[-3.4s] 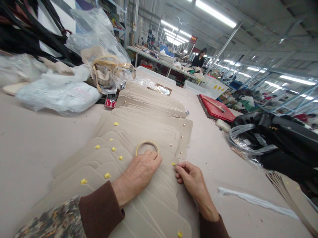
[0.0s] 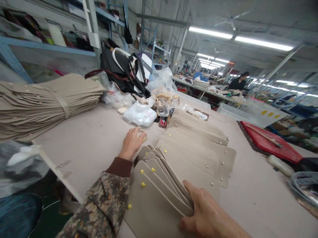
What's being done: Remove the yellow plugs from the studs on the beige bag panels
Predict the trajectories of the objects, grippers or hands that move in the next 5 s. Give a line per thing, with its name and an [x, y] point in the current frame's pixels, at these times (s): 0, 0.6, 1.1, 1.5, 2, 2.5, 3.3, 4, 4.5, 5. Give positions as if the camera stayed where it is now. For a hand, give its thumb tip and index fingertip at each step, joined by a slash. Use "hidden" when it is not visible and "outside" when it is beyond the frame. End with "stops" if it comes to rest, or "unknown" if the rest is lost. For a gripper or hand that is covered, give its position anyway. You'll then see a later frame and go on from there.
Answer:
thick stack of beige panels with yellow tabs: hidden [181, 217] [180, 209] [178, 218] [181, 218] [180, 213] [181, 211] [178, 208] stops
left hand: [144, 132]/[142, 128] [154, 195]/[146, 172] [155, 190]/[152, 167] [152, 196]/[152, 186] [152, 190]/[150, 191] [151, 191]/[156, 188] [160, 213]/[157, 178] [164, 206]/[157, 179] [164, 206]/[159, 185] [161, 212]/[162, 189]

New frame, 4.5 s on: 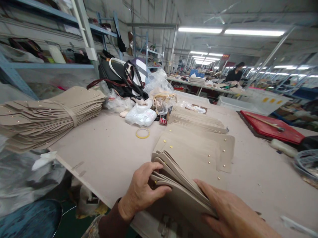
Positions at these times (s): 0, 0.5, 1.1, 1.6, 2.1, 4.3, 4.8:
thick stack of beige panels with yellow tabs: [181, 188] [182, 190] [181, 190] [201, 209] [197, 199] [211, 222] [204, 203]
left hand: [169, 187]/[163, 171] [167, 192]/[165, 172] [165, 189]/[166, 170] [197, 207]/[209, 177] [191, 196]/[206, 178] [155, 202]/[166, 161] unknown
right hand: [214, 215]/[192, 184] [210, 218]/[189, 178] [198, 205]/[190, 180] [220, 193]/[211, 180] outside unknown

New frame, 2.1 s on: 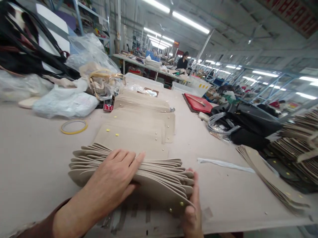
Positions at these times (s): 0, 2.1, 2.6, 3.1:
thick stack of beige panels with yellow tabs: [137, 178] [144, 194] [144, 180] [239, 167]
left hand: [131, 179]/[145, 157] [78, 209]/[95, 156] unknown

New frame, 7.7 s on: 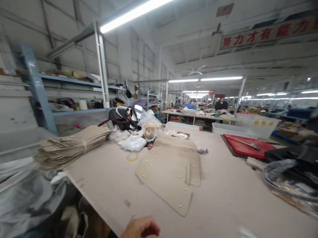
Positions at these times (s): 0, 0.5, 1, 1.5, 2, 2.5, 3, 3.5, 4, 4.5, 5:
fanned stack of beige studded panels: [165, 180] [165, 180] [165, 180] [162, 180] [164, 184] [161, 180] [162, 177] [163, 177] [159, 178] [160, 180] [157, 175]

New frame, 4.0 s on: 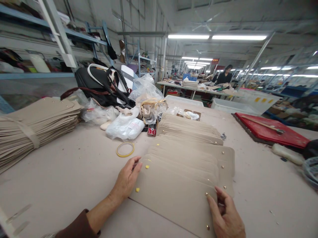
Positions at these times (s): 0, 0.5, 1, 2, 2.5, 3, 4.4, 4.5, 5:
yellow tape roll: [125, 150] [124, 150] [133, 151] [133, 154] outside outside outside outside outside
fanned stack of beige studded panels: [175, 188] [173, 185] [169, 180] [168, 201] [174, 236] stops
left hand: [139, 161]/[141, 157] [129, 155]/[129, 158] [136, 154]/[136, 156] [135, 161]/[136, 161] outside outside outside outside outside
right hand: [211, 195]/[214, 188] [219, 196]/[220, 190] [188, 158]/[186, 151] [177, 176]/[180, 169] [185, 217]/[179, 194] outside outside outside outside

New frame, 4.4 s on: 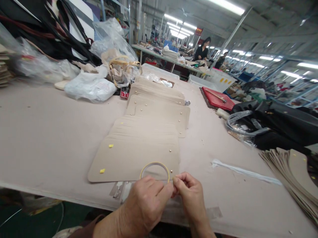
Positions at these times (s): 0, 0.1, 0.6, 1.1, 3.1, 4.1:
yellow tape roll: [155, 177] [153, 174] [150, 166] [150, 167] [159, 161] [149, 160]
left hand: [167, 190]/[169, 197] [165, 186]/[168, 190] [160, 182]/[160, 183] [160, 183]/[160, 184] [162, 174]/[168, 177] [158, 173]/[160, 175]
right hand: [173, 178]/[174, 185] [175, 173]/[176, 179] [170, 169]/[172, 177] [175, 171]/[176, 172] [169, 165]/[169, 170] [172, 159]/[172, 158]

